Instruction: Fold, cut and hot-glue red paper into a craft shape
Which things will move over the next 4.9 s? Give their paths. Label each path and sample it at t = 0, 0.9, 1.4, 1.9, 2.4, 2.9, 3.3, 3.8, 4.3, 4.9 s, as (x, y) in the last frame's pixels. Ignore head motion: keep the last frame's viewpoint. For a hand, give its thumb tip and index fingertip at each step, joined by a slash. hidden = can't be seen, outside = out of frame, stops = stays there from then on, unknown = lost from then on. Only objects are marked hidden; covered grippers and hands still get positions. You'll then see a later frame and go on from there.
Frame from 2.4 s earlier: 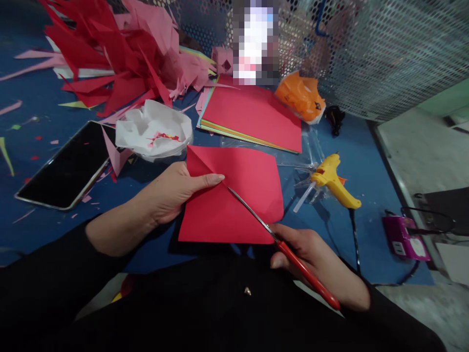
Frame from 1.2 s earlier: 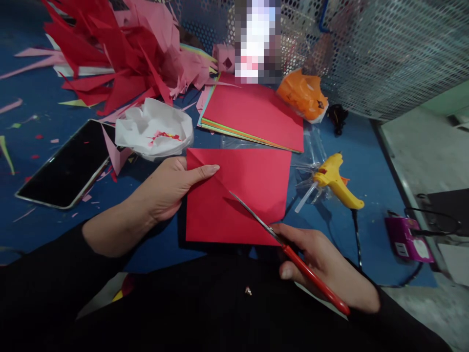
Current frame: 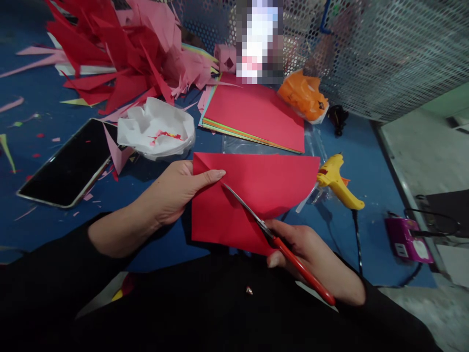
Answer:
red and yellow handled scissors: (275, 240) (275, 238) (292, 241) (286, 240) (269, 229) (263, 225) stops
red paper triangle with centre crease: (222, 215) (218, 214) (215, 205) (216, 214) (213, 220) stops
red paper triangle: (269, 183) (256, 181) (250, 175) (253, 180) (254, 184) stops
left hand: (231, 174)/(229, 175) (228, 168)/(229, 167) (221, 162)/(222, 161) (222, 166)/(224, 166) (220, 169)/(227, 170) (215, 162)/(224, 165) (216, 160)/(222, 164) (213, 159)/(210, 164) (213, 160)/(208, 168) (214, 160)/(209, 169)
right hand: (262, 259)/(264, 246) (258, 256)/(257, 241) (306, 276)/(277, 255) (289, 267)/(272, 252) (261, 252)/(258, 241) (252, 245)/(251, 239) (247, 245)/(249, 238) (249, 246)/(252, 236) (250, 255)/(257, 236) (248, 247)/(247, 232)

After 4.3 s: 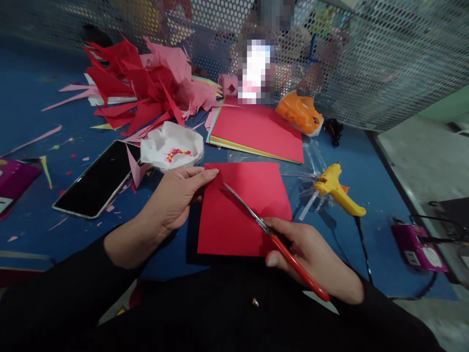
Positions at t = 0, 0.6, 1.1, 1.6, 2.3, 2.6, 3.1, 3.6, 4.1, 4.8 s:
red and yellow handled scissors: (271, 235) (271, 233) (271, 235) (268, 231) (266, 229) (266, 230) (266, 228) stops
right hand: (259, 258)/(264, 243) (256, 251)/(255, 239) (258, 256)/(261, 242) (254, 246)/(258, 238) (251, 241)/(257, 239) (253, 242)/(256, 238) (252, 241)/(256, 235) (255, 243)/(258, 232) (253, 243)/(257, 231) (251, 237)/(257, 233)

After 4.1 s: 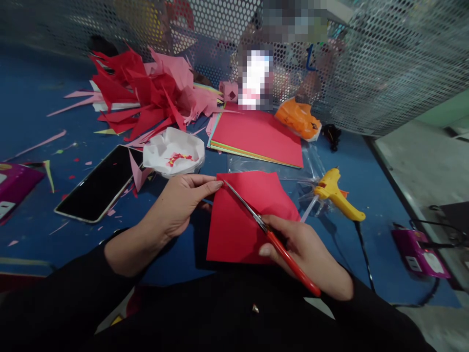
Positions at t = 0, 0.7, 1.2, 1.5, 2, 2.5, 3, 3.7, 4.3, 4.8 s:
red and yellow handled scissors: (267, 231) (266, 229) (266, 228) (266, 230) (263, 227) (262, 226) (262, 220) (277, 237) (242, 236) (242, 236)
red paper triangle with centre crease: (229, 230) (229, 222) (230, 223) (229, 224) (229, 222) (230, 223) (229, 223) (189, 202) (178, 211) (180, 225)
red paper triangle: (267, 196) (268, 195) (269, 196) (266, 196) (266, 194) (268, 191) (266, 194) (266, 194) (253, 197) (256, 199)
left hand: (227, 182)/(225, 184) (228, 184)/(226, 185) (227, 183)/(225, 187) (225, 183)/(226, 185) (225, 185)/(226, 189) (225, 187)/(228, 190) (226, 185)/(225, 190) (176, 147)/(185, 157) (164, 134)/(176, 148) (175, 147)/(182, 167)
right hand: (254, 248)/(257, 236) (252, 242)/(258, 238) (253, 240)/(258, 236) (253, 247)/(255, 232) (249, 239)/(252, 230) (244, 239)/(251, 228) (249, 231)/(252, 226) (278, 254)/(277, 228) (266, 195)/(267, 173) (265, 185)/(267, 180)

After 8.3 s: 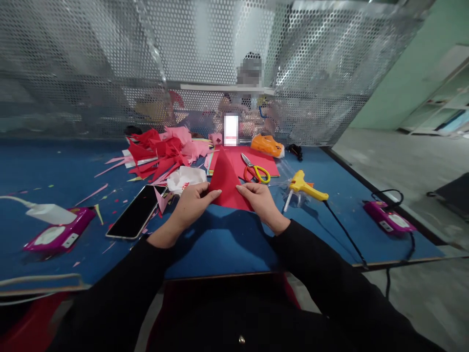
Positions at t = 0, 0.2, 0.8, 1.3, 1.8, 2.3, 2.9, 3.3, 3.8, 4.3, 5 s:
red paper triangle with centre crease: (227, 184) (229, 190) (237, 198) (229, 205) (234, 215) (237, 219) (237, 191) (258, 153) (237, 223) (238, 222) (236, 218)
right hand: (236, 185)/(238, 196) (242, 180)/(239, 187) (241, 182)/(244, 188) (229, 229)/(225, 231) (251, 201)/(252, 189) (254, 218)/(254, 207) (256, 203)/(250, 206) (280, 172)/(273, 159) (239, 240)/(228, 232) (251, 233)/(242, 231) (248, 224)/(253, 228)

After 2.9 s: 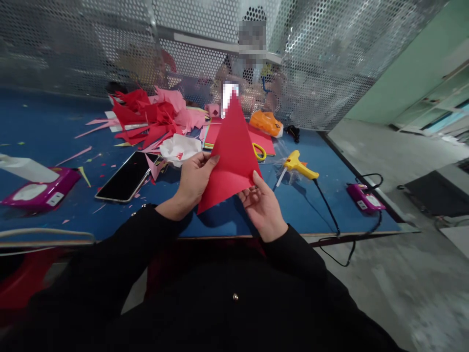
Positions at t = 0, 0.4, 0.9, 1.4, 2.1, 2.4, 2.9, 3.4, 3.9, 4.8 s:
red paper triangle with centre crease: (232, 161) (258, 120) (230, 193) (231, 193) (229, 190) stops
left hand: (223, 155)/(219, 160) (210, 149)/(202, 141) (209, 210)/(225, 194) (220, 208)/(228, 206) (216, 197)/(213, 203) (215, 198)/(212, 203) (215, 198)/(211, 204) (215, 198)/(211, 204) (220, 203)/(232, 196) (230, 219)/(236, 202)
right hand: (251, 173)/(244, 178) (279, 140)/(272, 129) (231, 208)/(220, 201) (242, 203)/(234, 201) (240, 196)/(245, 199) (239, 196)/(247, 199) (239, 197)/(248, 199) (240, 197)/(248, 199) (242, 197)/(248, 199) (249, 197)/(249, 201)

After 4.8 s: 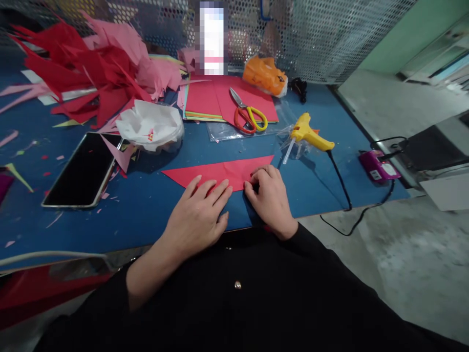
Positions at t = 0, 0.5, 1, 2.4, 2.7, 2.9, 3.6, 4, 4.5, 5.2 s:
red paper triangle with centre crease: (224, 174) (224, 177) (224, 176) (224, 173) (224, 173) (224, 174) (220, 178) (203, 145) (189, 156) (193, 162)
left hand: (228, 211)/(235, 189) (212, 192)/(211, 184) (215, 191)/(214, 190) (237, 210)/(236, 189) (231, 212)/(235, 189) (228, 213)/(229, 189) (212, 208)/(211, 200) (222, 164)/(220, 188) (200, 161)/(199, 156) (202, 167)/(198, 160)
right hand: (249, 181)/(250, 186) (249, 182)/(250, 187) (241, 185)/(243, 181) (242, 181)/(248, 181) (227, 218)/(224, 184) (220, 226)/(224, 187) (243, 195)/(234, 177) (234, 163)/(227, 154) (242, 127)/(238, 118) (241, 95)/(246, 91)

